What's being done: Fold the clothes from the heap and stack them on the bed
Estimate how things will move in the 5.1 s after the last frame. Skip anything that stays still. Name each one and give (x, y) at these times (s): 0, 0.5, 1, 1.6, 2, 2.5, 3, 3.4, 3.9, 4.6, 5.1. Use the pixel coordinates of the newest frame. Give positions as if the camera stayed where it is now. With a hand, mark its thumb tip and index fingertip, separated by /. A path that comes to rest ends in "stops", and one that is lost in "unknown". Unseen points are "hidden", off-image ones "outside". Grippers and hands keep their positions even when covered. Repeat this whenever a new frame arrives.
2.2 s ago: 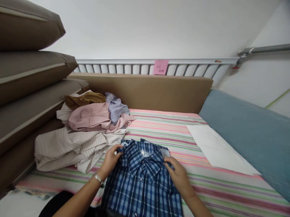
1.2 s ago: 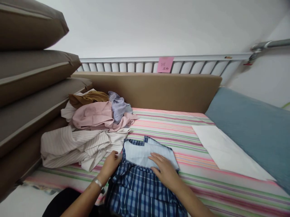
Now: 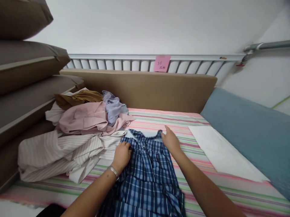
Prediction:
blue plaid shirt: (145, 176) (144, 171) (144, 173) (144, 186) (148, 177) (152, 162) (148, 160) (150, 177) (151, 193) (153, 162) (152, 161)
left hand: (128, 149)/(130, 147) (129, 138)/(126, 138) (123, 142)/(124, 143) (123, 155)/(124, 149) (129, 144)/(129, 143) (123, 149)/(125, 143) (125, 151)/(128, 149) (115, 171)/(117, 169) (108, 181)/(109, 174) (133, 131)/(129, 127) (127, 144)/(125, 148)

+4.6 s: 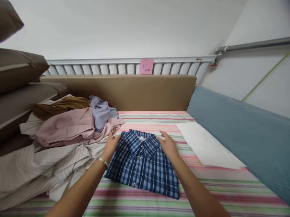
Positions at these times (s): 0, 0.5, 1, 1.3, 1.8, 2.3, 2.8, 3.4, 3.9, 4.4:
blue plaid shirt: (143, 164) (142, 163) (141, 163) (141, 162) (139, 160) (139, 161) (138, 162) (133, 187) (136, 179) (132, 181)
left hand: (121, 135)/(118, 131) (116, 149)/(115, 153) (113, 154)/(113, 156) (111, 161)/(111, 159) (123, 160)/(124, 152) (122, 157)/(120, 148) (110, 168)/(109, 166) (127, 202)/(128, 185) outside/(144, 199) outside/(143, 199)
right hand: (160, 138)/(159, 132) (162, 147)/(163, 149) (161, 142)/(161, 140) (160, 141)/(159, 135) (151, 162)/(151, 152) (152, 166)/(152, 156) (166, 174)/(164, 172) (171, 173)/(170, 166) (163, 157)/(161, 149) (139, 166)/(138, 153)

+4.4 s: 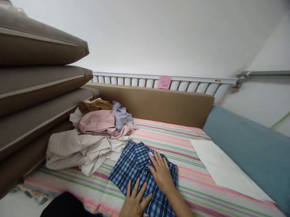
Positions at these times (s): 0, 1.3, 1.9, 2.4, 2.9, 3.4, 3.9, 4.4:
blue plaid shirt: (144, 177) (143, 172) (144, 178) (144, 179) (145, 188) (144, 186) (144, 187) (146, 175)
left hand: outside/(153, 194) (132, 140)/(131, 143) (118, 159)/(117, 158) (114, 168)/(116, 166) (109, 184)/(112, 175) (128, 187)/(129, 172) (123, 162)/(120, 166) (130, 156)/(129, 158)
right hand: (151, 165)/(151, 155) (166, 170)/(169, 162) (184, 190)/(183, 189) (168, 216)/outside outside (162, 199)/(163, 185) (172, 184)/(172, 190) (168, 169)/(164, 168)

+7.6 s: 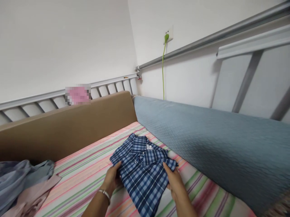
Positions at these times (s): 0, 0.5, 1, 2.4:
blue plaid shirt: (142, 169) (141, 168) (143, 166) (151, 166)
left hand: (123, 161)/(123, 163) (120, 145)/(120, 149) unknown

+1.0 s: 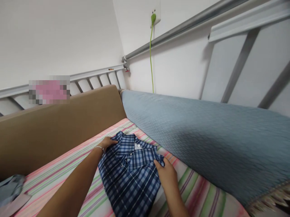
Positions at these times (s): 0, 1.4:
blue plaid shirt: (130, 172) (139, 170)
right hand: (156, 159)/(156, 161) (128, 185)/(129, 174)

